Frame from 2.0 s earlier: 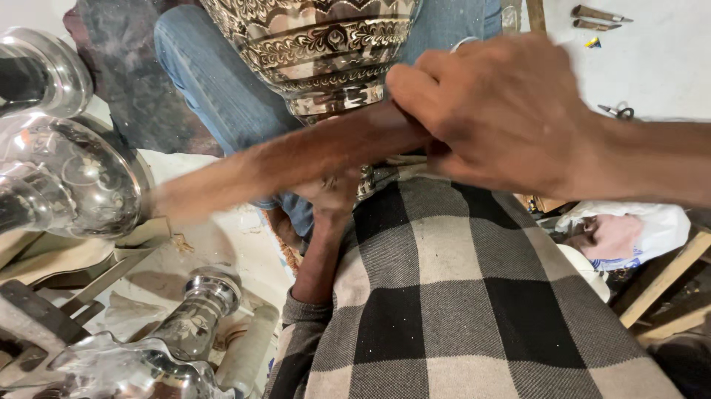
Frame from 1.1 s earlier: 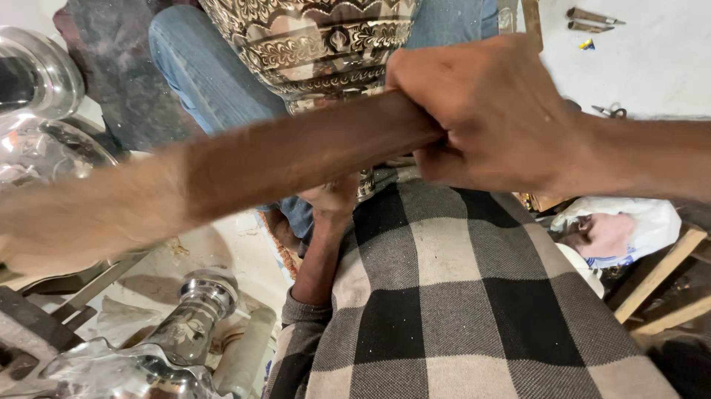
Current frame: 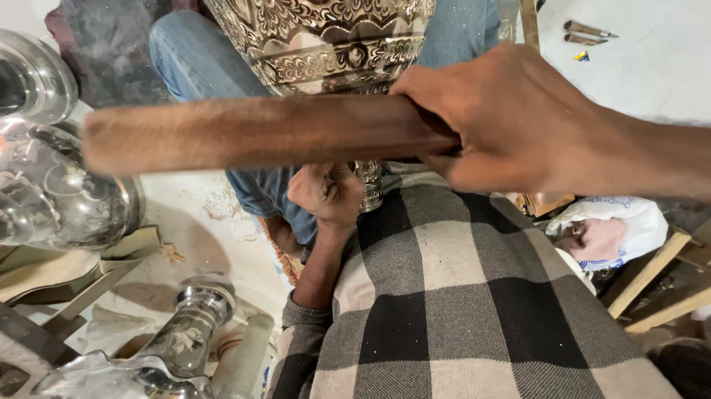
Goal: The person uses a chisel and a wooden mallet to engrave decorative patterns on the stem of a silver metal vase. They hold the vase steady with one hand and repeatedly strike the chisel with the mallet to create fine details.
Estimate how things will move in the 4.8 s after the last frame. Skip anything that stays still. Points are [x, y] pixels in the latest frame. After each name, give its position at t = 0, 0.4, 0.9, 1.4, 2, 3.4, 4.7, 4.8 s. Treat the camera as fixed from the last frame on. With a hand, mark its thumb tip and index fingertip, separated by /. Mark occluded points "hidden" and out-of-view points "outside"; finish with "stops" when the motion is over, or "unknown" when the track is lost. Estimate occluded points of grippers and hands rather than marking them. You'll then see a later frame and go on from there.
wooden mallet stick: [272, 133] [317, 148] [308, 145] [287, 156] [310, 173] [306, 176] [334, 150] [349, 149]
small metal chisel: [331, 183] [332, 184] [326, 179] [334, 187] [344, 198] [359, 200] [358, 188] [358, 188]
ornately engraved silver vase: [328, 47] [333, 48] [332, 48] [335, 42] [343, 46] [356, 46] [368, 45] [369, 45]
left hand: [332, 152]/[331, 141] [335, 165]/[338, 158] [333, 152]/[333, 155] [335, 157]/[335, 144] [364, 170]/[354, 158] [374, 174]/[366, 170] [365, 172]/[367, 160] [364, 172]/[366, 162]
right hand: [452, 148]/[423, 113] [451, 136]/[448, 90] [450, 132]/[435, 104] [465, 126]/[415, 94] [443, 154]/[436, 114] [459, 145]/[449, 125] [476, 151]/[456, 86] [476, 149]/[465, 98]

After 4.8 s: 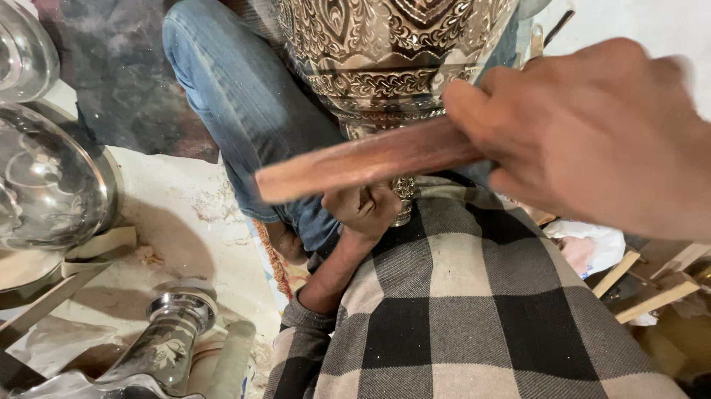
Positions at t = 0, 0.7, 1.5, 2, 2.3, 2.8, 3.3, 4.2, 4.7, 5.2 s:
wooden mallet stick: [372, 158] [358, 144] [364, 171] [339, 176] [345, 174] [328, 156] [311, 45] [363, 117] [355, 127] [381, 133]
small metal chisel: [364, 196] [362, 184] hidden hidden hidden hidden [343, 142] [378, 161] [378, 174] [383, 175]
ornately engraved silver vase: [389, 55] [387, 52] [391, 53] [391, 52] [390, 51] [388, 34] [402, 24] [419, 24] [423, 25] [427, 27]
left hand: [371, 180]/[375, 170] [372, 165]/[367, 167] [372, 178]/[371, 193] [379, 182]/[381, 180] [377, 181]/[374, 191] [365, 171]/[370, 162] [363, 158]/[346, 130] [384, 154]/[382, 146] [392, 154]/[390, 154] [396, 163]/[410, 147]
right hand: [498, 169]/[497, 121] [494, 149]/[478, 110] [473, 177]/[471, 119] [486, 179]/[482, 133] [458, 177]/[456, 122] [455, 148]/[461, 111] [427, 150]/[416, 106] [535, 130]/[520, 98] [499, 134]/[490, 90] [525, 148]/[513, 110]

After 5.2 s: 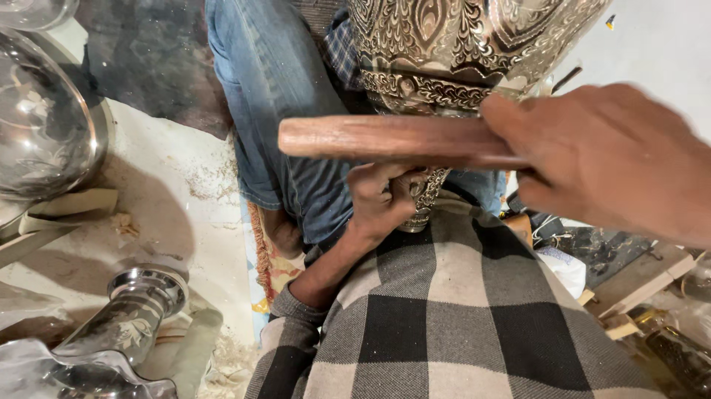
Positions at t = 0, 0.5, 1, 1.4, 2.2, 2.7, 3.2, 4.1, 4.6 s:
wooden mallet stick: [400, 140] [411, 88] [442, 118] [498, 98] [467, 155] [524, 135] [530, 151] [507, 118] [611, 106]
small metal chisel: [391, 181] [434, 157] [444, 162] [458, 165] [458, 174] [458, 180] [458, 183] [465, 155] [473, 163]
ornately engraved silver vase: [461, 50] [477, 44] [460, 45] [449, 57] [452, 62] [455, 57] [458, 54] [461, 51] [468, 45]
left hand: [404, 171]/[422, 158] [404, 178]/[423, 149] [406, 187]/[440, 147] [408, 184]/[448, 156] [400, 189]/[448, 158] [412, 192]/[448, 166] [414, 195]/[449, 173] [417, 163]/[457, 139] [420, 170]/[471, 143]
right hand: [533, 177]/[528, 141] [517, 176]/[513, 131] [554, 189]/[548, 150] [526, 194]/[536, 167] [524, 219]/[537, 187] [517, 206]/[532, 187] [520, 205]/[539, 188] [486, 206]/[504, 188] [541, 193]/[548, 187]

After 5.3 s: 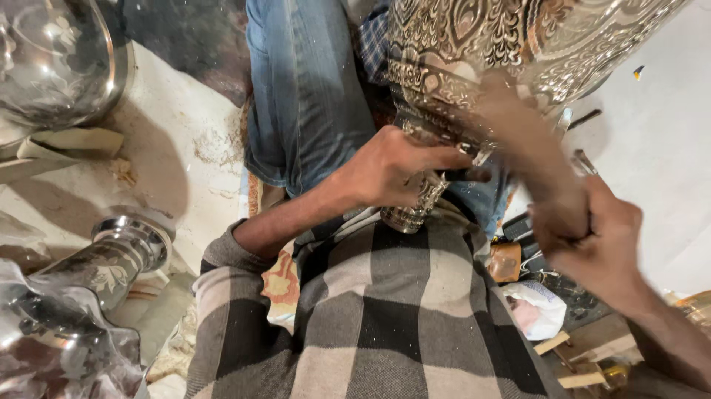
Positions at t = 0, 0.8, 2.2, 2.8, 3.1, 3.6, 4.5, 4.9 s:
wooden mallet stick: [533, 153] [565, 151] [441, 104] [411, 116] [416, 134] [414, 142] [614, 115] [472, 124]
small metal chisel: [471, 174] [466, 172] [424, 163] [421, 169] [424, 177] [430, 180] [454, 164] [452, 169]
ornately engraved silver vase: [500, 55] [507, 52] [517, 51] [513, 54] [510, 57] [513, 60] [492, 72] [503, 60]
left hand: [419, 171]/[466, 155] [418, 171]/[456, 157] [413, 178]/[423, 151] [415, 180]/[428, 162] [417, 184]/[426, 169] [415, 187]/[431, 171] [410, 182]/[440, 156] [410, 183]/[440, 160]
right hand: [556, 225]/[572, 216] [541, 208]/[552, 175] [558, 180]/[564, 128] [540, 180]/[543, 142] [537, 181]/[534, 130] [530, 189]/[531, 145] [524, 202]/[531, 186] [559, 224]/[570, 196]

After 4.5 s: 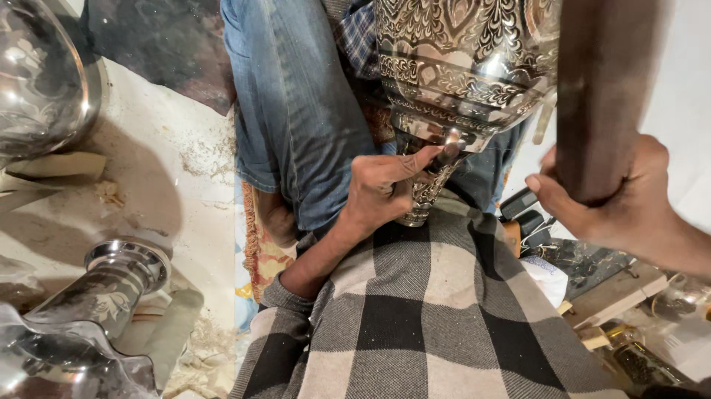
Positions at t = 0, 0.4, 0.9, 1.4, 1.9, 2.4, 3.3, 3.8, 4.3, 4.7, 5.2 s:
wooden mallet stick: [605, 89] [461, 109] [460, 128] [461, 127] [459, 129] [496, 77] [458, 115] [448, 87] [452, 133] [441, 99] [440, 134]
small metal chisel: [448, 152] [446, 157] [442, 164] [444, 164] [444, 166] [454, 158] [404, 161] [426, 163] [424, 166] stops
ornately engraved silver vase: [478, 55] [488, 42] [486, 50] [487, 52] [491, 52] [504, 49] [502, 56] [513, 51] [504, 57] [512, 50] [507, 55]
left hand: [405, 174]/[433, 145] [406, 175]/[434, 150] [408, 175]/[441, 145] [413, 181]/[442, 149] [412, 185]/[441, 148] [415, 186]/[443, 149] [406, 177]/[415, 152] [421, 172]/[436, 152] [423, 167]/[438, 160] [411, 182]/[426, 153] [418, 175]/[428, 158]
right hand: [523, 184]/[528, 167] [557, 201]/[565, 172] [564, 205]/[571, 168] [564, 206]/[568, 175] [570, 197]/[576, 170] [547, 171]/[580, 145] [562, 183]/[545, 138] [533, 176]/[518, 140] [580, 184]/[583, 152] [548, 160]/[530, 115] [559, 168]/[542, 124]

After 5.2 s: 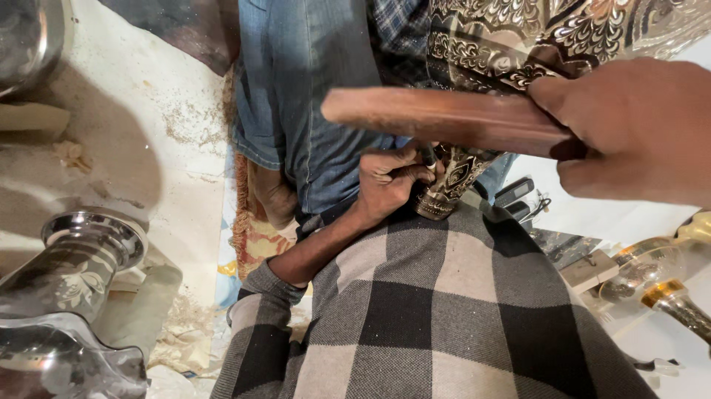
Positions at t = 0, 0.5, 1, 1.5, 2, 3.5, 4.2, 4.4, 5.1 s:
wooden mallet stick: [455, 120] [433, 76] [433, 111] [431, 104] [433, 73] [511, 52] [514, 93] [504, 95] [517, 107]
small metal chisel: [428, 155] [427, 150] [426, 154] [424, 150] [425, 148] [420, 116] [445, 93] stops
ornately engraved silver vase: [533, 42] [539, 39] [535, 37] [536, 40] [543, 37] [549, 12] outside outside outside
left hand: [421, 159]/[435, 143] [418, 163]/[436, 140] [420, 156]/[434, 139] [426, 153]/[438, 137] [424, 154]/[440, 133] [422, 150]/[431, 119] [428, 108]/[452, 83] [438, 123]/[461, 95] [439, 117]/[466, 89]
right hand: [574, 168]/[563, 121] [547, 156]/[557, 114] [561, 167]/[569, 131] [544, 170]/[551, 133] [540, 160]/[560, 120] [501, 158]/[513, 145] [468, 156]/[479, 148] [460, 150]/[469, 142] [464, 152]/[481, 143]

